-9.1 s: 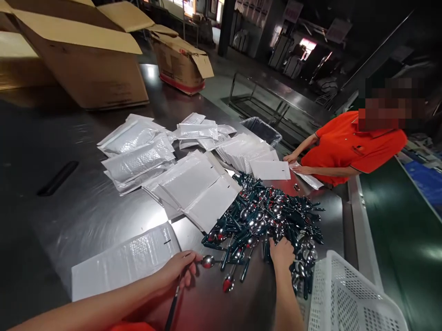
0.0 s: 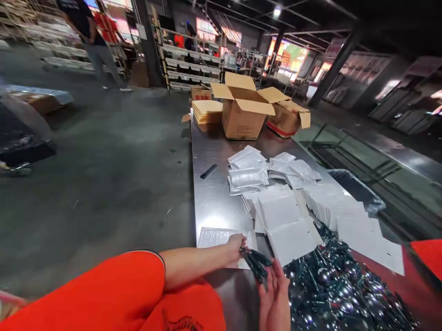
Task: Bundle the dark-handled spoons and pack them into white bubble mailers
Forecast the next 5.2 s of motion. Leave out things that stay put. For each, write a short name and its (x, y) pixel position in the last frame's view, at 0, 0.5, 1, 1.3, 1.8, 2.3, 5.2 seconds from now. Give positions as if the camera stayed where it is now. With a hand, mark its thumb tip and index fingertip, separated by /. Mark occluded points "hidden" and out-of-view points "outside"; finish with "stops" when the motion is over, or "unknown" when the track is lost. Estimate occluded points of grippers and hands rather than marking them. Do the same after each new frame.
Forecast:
white bubble mailer: (224, 243) (224, 243) (224, 243) (224, 243) (224, 243) (224, 243) (241, 234)
bundle of dark-handled spoons: (256, 263) (255, 255) (257, 264) (254, 267) (242, 270) (236, 292) (247, 286)
right hand: (284, 280)/(276, 268) (256, 288)/(259, 275) (258, 276)/(264, 265) (253, 279)/(259, 269) (286, 296)/(281, 293) (291, 288)/(292, 301) (246, 310)/(243, 295)

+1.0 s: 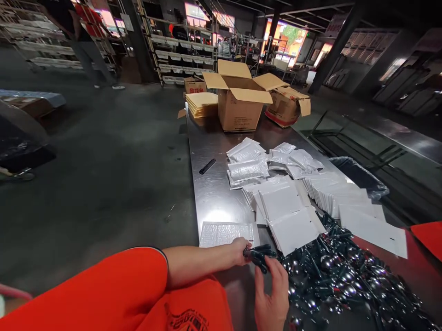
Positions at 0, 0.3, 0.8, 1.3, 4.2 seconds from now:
white bubble mailer: (228, 236) (228, 236) (228, 236) (228, 236) (242, 227)
bundle of dark-handled spoons: (258, 256) (256, 259) (244, 262) (239, 282) (250, 276)
left hand: (250, 246)/(249, 244) (250, 249)/(249, 247) (247, 239)/(247, 240) (258, 242)/(257, 249) (244, 263)/(246, 259)
right hand: (259, 268)/(264, 257) (254, 271)/(260, 261) (287, 285)/(283, 281) (293, 276)/(294, 288) (249, 299)/(246, 285)

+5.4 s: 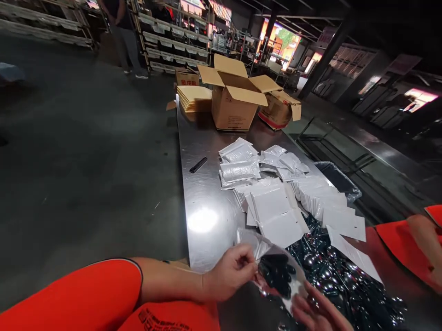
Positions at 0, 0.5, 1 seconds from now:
white bubble mailer: (268, 267) (243, 263) (250, 267)
bundle of dark-handled spoons: (275, 273) (242, 260) hidden
left hand: (262, 264)/(249, 267) (241, 269)/(235, 258) (254, 251)/(251, 248)

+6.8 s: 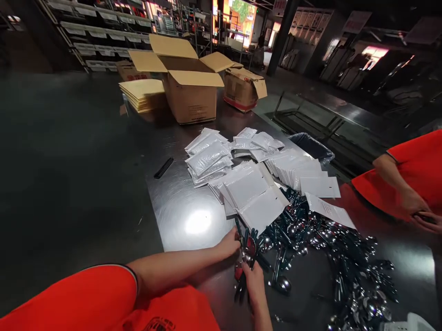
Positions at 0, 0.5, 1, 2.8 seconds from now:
bundle of dark-handled spoons: (244, 265) (238, 278) (246, 254) (213, 274)
left hand: (244, 247)/(245, 230) (248, 260)/(242, 255) (233, 224)/(232, 227) (228, 246)/(224, 239)
right hand: (243, 262)/(240, 260) (237, 265)/(236, 260) (257, 261)/(258, 256) (219, 264)/(217, 268)

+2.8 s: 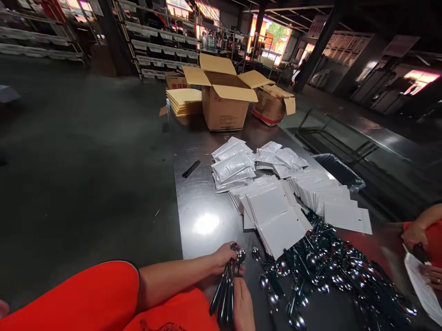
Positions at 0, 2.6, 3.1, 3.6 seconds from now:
bundle of dark-handled spoons: (227, 285) (238, 267) (236, 267) (219, 273)
left hand: (245, 259)/(240, 251) (232, 252)/(234, 249) (232, 256)/(234, 250) (233, 230)/(232, 238)
right hand: (235, 276)/(230, 280) (240, 277)/(243, 273) (239, 277)/(241, 264) (267, 274)/(262, 275)

